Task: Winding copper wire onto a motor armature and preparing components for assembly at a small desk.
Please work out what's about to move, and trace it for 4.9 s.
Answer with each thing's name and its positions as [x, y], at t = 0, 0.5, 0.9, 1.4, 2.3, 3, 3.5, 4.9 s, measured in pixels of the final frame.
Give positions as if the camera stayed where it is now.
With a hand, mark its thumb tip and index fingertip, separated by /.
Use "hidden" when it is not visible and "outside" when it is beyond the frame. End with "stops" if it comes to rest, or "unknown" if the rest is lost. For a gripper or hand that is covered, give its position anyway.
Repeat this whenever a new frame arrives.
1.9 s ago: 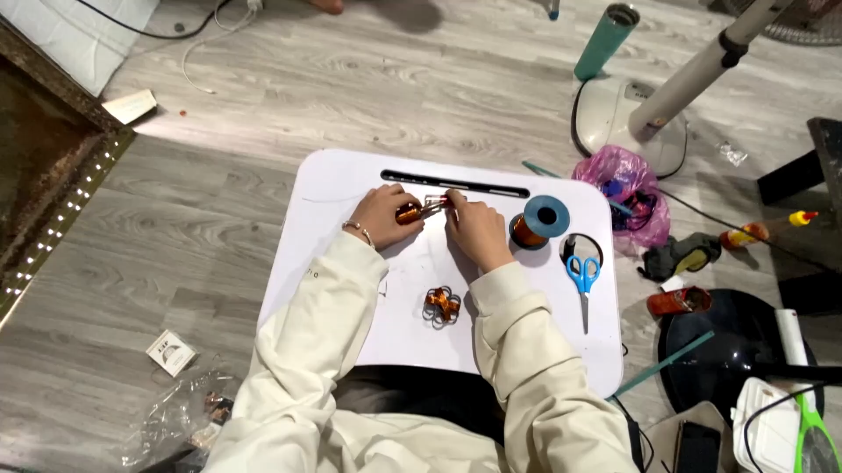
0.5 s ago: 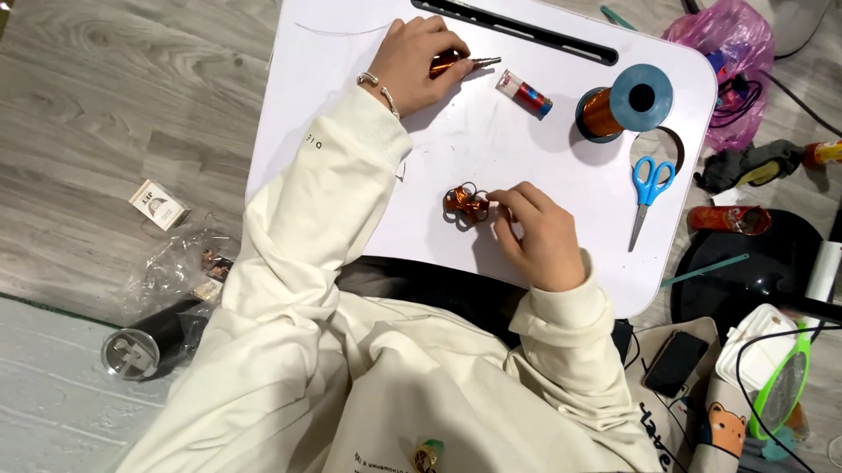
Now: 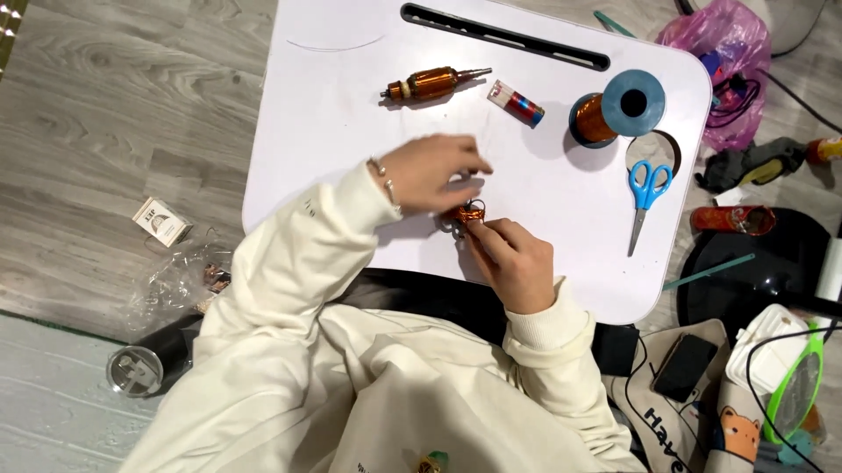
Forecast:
small copper coil with black loops: [464, 214] [475, 203] [495, 184] [504, 164] [517, 144] [503, 132] stops
left hand: [481, 186]/[487, 175] [473, 214]/[483, 183] [496, 201]/[506, 167] [514, 179]/[522, 141] [538, 163]/[533, 134] [514, 153]/[517, 150] [516, 143]/[528, 147] [528, 168]/[511, 148]
right hand: [476, 233]/[471, 228] [486, 231]/[477, 228] [561, 225]/[555, 221] [588, 195]/[582, 192] [598, 142]/[593, 137] [522, 155]/[520, 137] [519, 155]/[522, 134] [526, 146]/[521, 148]

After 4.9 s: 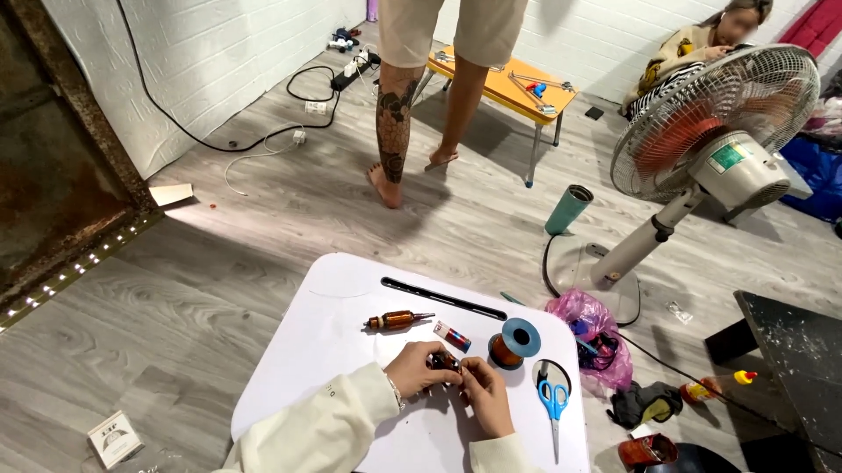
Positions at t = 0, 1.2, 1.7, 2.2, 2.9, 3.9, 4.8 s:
small copper coil with black loops: [445, 363] [442, 366] [443, 376] [445, 372] [446, 381] [454, 380] [446, 376]
left hand: [462, 379]/[450, 367] [456, 382]/[448, 372] [455, 394]/[451, 383] [456, 390]/[450, 381] [461, 399]/[452, 386] [448, 398]/[446, 366] [354, 304]/[355, 293]
right hand: [461, 369]/[458, 371] [461, 382]/[454, 369] [457, 384]/[456, 390] [459, 384]/[452, 382] [463, 387]/[460, 391] [453, 392]/[456, 374] [464, 367]/[461, 360]

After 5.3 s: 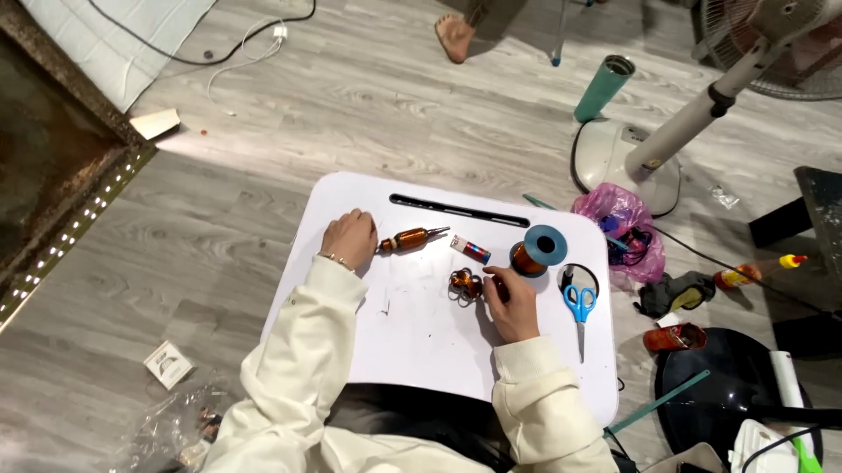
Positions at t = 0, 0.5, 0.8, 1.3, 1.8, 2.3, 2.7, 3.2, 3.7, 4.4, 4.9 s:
left hand: [374, 234]/[368, 233] [376, 247]/[368, 245] [374, 241]/[368, 240] [376, 241]/[373, 241] [363, 251]/[361, 249] [373, 251]/[368, 250] [371, 244]/[366, 242] [373, 251]/[368, 250] [376, 232]/[373, 231] [451, 289]/[453, 276] [439, 272]/[444, 261]
right hand: [487, 276]/[483, 270] [490, 275]/[487, 268] [490, 276]/[485, 268] [490, 276]/[485, 270] [490, 276]/[484, 270] [493, 275]/[486, 269] [490, 276]/[485, 270] [489, 279]/[485, 269] [486, 276]/[481, 272] [456, 296]/[453, 285] [478, 283]/[477, 279]

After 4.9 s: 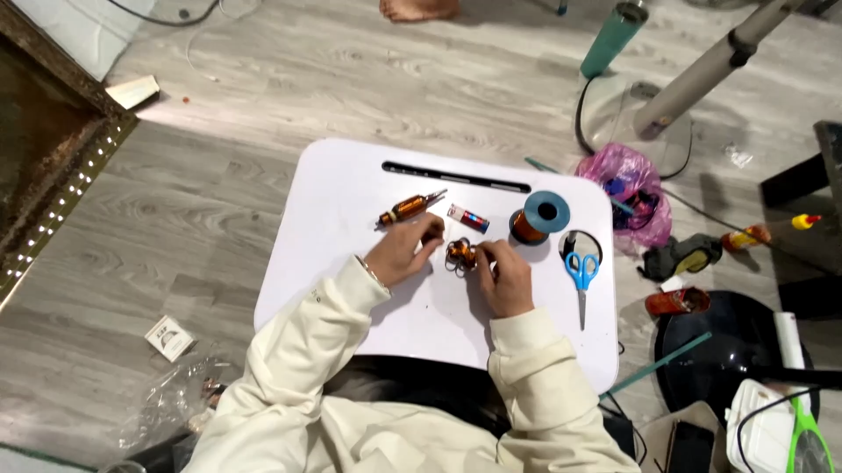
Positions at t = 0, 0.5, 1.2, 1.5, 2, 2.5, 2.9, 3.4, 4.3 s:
thin strand of copper wire: hidden [462, 235] [474, 242] [467, 245] [467, 239] [464, 251] [464, 257] [468, 263] [483, 228]
left hand: [438, 241]/[443, 229] [436, 234]/[440, 222] [465, 247]/[467, 231] [464, 245]/[469, 241] [440, 225]/[445, 227] [457, 262]/[464, 262] [454, 265]/[455, 268] [449, 266]/[439, 270] [446, 227]/[452, 220]
right hand: [479, 251]/[477, 247] [489, 245]/[486, 245] [482, 247]/[480, 248] [470, 251]/[469, 251] [491, 247]/[489, 248] [462, 255]/[462, 249] [463, 260]/[462, 260] [486, 262]/[485, 260] [513, 240]/[509, 241]

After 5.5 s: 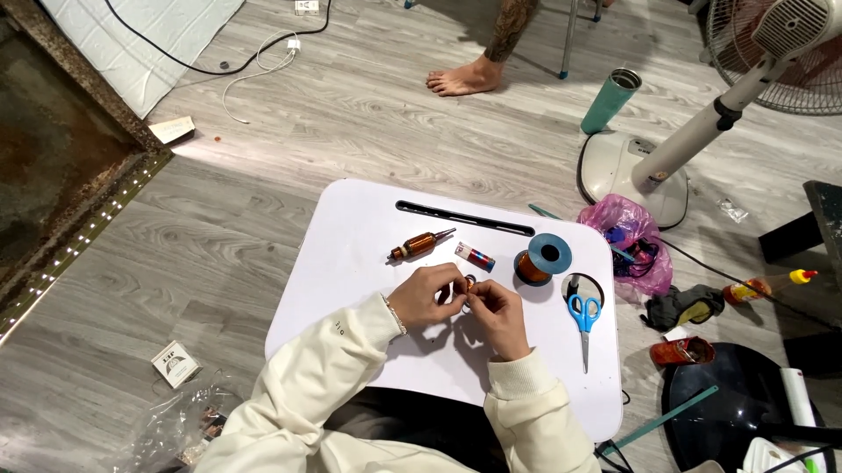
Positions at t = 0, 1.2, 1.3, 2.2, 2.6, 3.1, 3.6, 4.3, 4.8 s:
left hand: [466, 297]/[463, 294] [445, 276]/[443, 275] [442, 273]/[439, 274] [463, 287]/[462, 281] [468, 300]/[465, 292] [469, 299]/[461, 300] [466, 291]/[459, 295] [468, 293]/[463, 299] [455, 270]/[452, 281]
right hand: [467, 296]/[466, 297] [496, 294]/[495, 295] [499, 294]/[499, 295] [488, 289]/[485, 291] [477, 296]/[473, 296] [473, 301]/[471, 301] [471, 296]/[469, 292] [477, 297]/[474, 298] [494, 291]/[493, 294]

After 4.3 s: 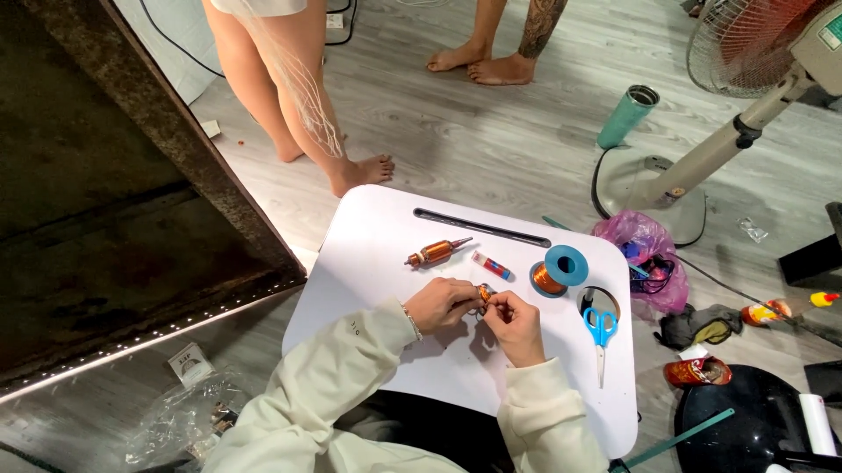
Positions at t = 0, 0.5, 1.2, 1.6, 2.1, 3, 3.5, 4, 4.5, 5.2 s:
copper-wound motor armature with shaft: [437, 252] [437, 252] [437, 252] [437, 252] [437, 252] [440, 252] [474, 228] [513, 214] [526, 237] [529, 240]
thin strand of copper wire: [484, 300] [487, 291] [507, 290] [494, 291] [479, 289] [475, 267] [522, 242] [580, 238] [560, 267] [548, 277]
left hand: [481, 302]/[476, 307] [469, 279]/[466, 289] [469, 279]/[470, 260] [473, 286]/[480, 277] [478, 297]/[483, 294] [450, 268]/[441, 250] [483, 243]/[475, 218] [511, 229]/[528, 205] [522, 257]/[549, 226] [530, 272]/[543, 226]
right hand: [489, 306]/[487, 307] [507, 302]/[505, 304] [517, 298]/[514, 299] [505, 302]/[504, 307] [480, 292]/[480, 287] [482, 270]/[478, 272] [540, 244]/[531, 246] [615, 239]/[599, 243] [583, 277]/[576, 270] [555, 274]/[570, 277]

